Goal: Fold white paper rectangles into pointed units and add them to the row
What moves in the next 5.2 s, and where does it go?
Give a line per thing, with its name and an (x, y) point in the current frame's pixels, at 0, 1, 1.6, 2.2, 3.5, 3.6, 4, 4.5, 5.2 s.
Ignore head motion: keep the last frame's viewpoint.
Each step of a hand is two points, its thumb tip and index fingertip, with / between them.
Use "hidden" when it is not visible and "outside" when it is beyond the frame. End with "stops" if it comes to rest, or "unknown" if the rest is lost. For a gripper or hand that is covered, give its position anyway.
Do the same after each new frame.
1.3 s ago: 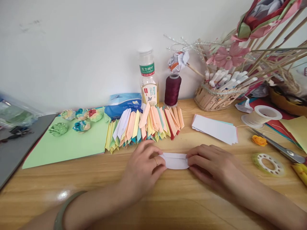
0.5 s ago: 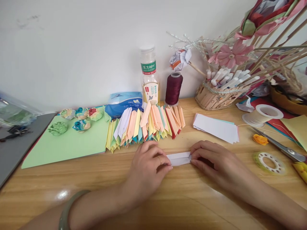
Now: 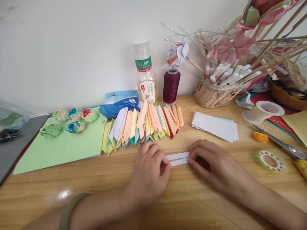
white paper piece: (177, 159) (180, 159) (178, 159) (180, 159) (174, 160) (175, 160) (176, 157) (178, 157) (169, 165)
left hand: (167, 161)/(166, 167) (165, 164)/(178, 160) (180, 191)/(180, 166) (177, 188)/(178, 168) (166, 162)/(170, 164) (166, 162)/(171, 164) (171, 164)/(181, 159) (166, 172)/(178, 164) (166, 177)/(172, 173)
right hand: (191, 156)/(191, 163) (196, 158)/(182, 157) (193, 181)/(178, 161) (199, 181)/(187, 157) (182, 152)/(181, 154) (181, 152)/(182, 154) (179, 150)/(182, 153) (183, 145)/(185, 150) (176, 170)/(173, 167)

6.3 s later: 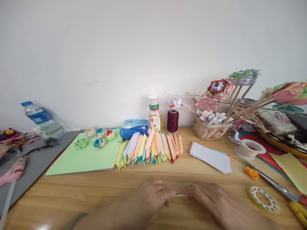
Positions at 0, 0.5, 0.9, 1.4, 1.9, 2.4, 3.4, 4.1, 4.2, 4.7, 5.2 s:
white paper piece: (179, 195) (177, 197) (144, 143) stops
white paper piece: (210, 157) (210, 157) (210, 157) (204, 153) (202, 155) (180, 191) (185, 191) (184, 192) (184, 192) (186, 188) (185, 186)
left hand: (162, 197)/(180, 197) (161, 195)/(172, 204) (139, 150)/(142, 147) unknown
right hand: (199, 194)/(189, 201) (201, 196)/(190, 200) (204, 174)/(192, 170) (208, 161)/(209, 156) (215, 168)/(204, 161) (194, 193)/(190, 203) (199, 187)/(199, 189) (200, 186)/(201, 187) (201, 186)/(201, 187) (200, 179)/(200, 185) (203, 205)/(182, 186)

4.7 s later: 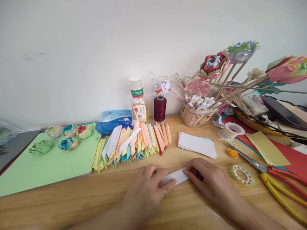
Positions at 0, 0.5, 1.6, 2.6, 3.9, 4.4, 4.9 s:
white paper piece: (176, 178) (175, 177) (170, 183) (175, 174) stops
left hand: (168, 183)/(175, 179) (169, 192)/(175, 180) (147, 199)/(160, 192) (171, 192)/(175, 176) (163, 192)/(169, 183) (160, 189)/(167, 183) (161, 210)/(170, 195)
right hand: (189, 168)/(189, 173) (194, 194)/(173, 179) (185, 206)/(173, 182) (180, 192)/(183, 197) (176, 187)/(178, 193) (176, 185)/(178, 193) (176, 186)/(177, 190)

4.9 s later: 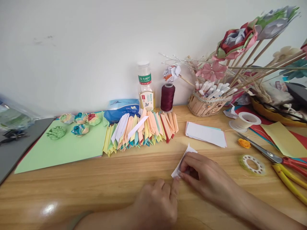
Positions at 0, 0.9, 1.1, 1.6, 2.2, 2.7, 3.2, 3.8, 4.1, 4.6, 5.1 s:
white paper piece: (182, 162) (185, 187) (186, 183) (187, 182) (186, 184) (185, 185) (185, 186) (185, 185) (184, 182) (183, 159) (181, 158)
left hand: (169, 191)/(177, 179) (171, 169)/(172, 160) (170, 168)/(172, 159) (173, 167)/(171, 162) (171, 167)/(172, 166) (172, 168)/(174, 165) (171, 167)/(174, 164) (170, 168)/(172, 166) (169, 167)/(174, 164) (178, 177)/(174, 181) (177, 177)/(175, 178)
right hand: (184, 171)/(184, 175) (186, 202)/(172, 186) (188, 160)/(187, 165) (182, 158)/(185, 162) (184, 162)/(178, 162) (185, 168)/(177, 166) (183, 169)/(177, 167) (201, 168)/(196, 177) (199, 188)/(196, 199) (189, 173)/(185, 176) (187, 165)/(190, 173)

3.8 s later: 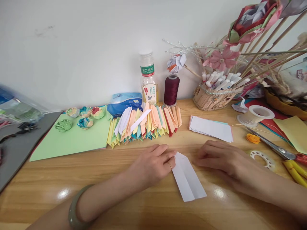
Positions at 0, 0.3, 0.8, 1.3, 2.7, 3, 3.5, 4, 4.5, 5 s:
white paper piece: (187, 178) (185, 175) (185, 153) (183, 151) (184, 152) (184, 161) (193, 176) (192, 178) stops
left hand: (172, 161)/(174, 159) (171, 160)/(176, 157) (180, 170)/(176, 173) (179, 169)/(177, 170) (179, 169)/(179, 167) (175, 162)/(177, 159) (177, 167)/(180, 163) (178, 163)/(179, 161) (178, 164)/(181, 160) (178, 163)/(181, 159)
right hand: (204, 162)/(198, 171) (201, 180)/(198, 191) (192, 166)/(187, 169) (189, 159)/(192, 166) (198, 159)/(191, 166) (189, 182)/(182, 180) (190, 154)/(190, 158) (193, 166)/(184, 162) (194, 168)/(185, 165) (194, 166)/(185, 165)

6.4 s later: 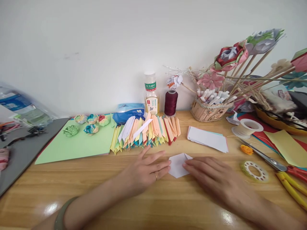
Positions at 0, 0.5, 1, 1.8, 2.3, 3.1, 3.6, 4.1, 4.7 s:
left hand: (160, 173)/(170, 168) (161, 170)/(170, 165) (162, 170)/(169, 164) (163, 171)/(170, 164) (162, 176)/(170, 169) (175, 174)/(170, 174) (169, 167)/(170, 172) (171, 170)/(170, 174) (169, 171)/(169, 173)
right hand: (198, 177)/(182, 169) (185, 186)/(172, 178) (186, 185)/(173, 176) (185, 187)/(172, 176) (185, 186)/(173, 178) (196, 170)/(193, 170) (193, 166)/(191, 171) (195, 169)/(194, 175) (192, 167)/(193, 174)

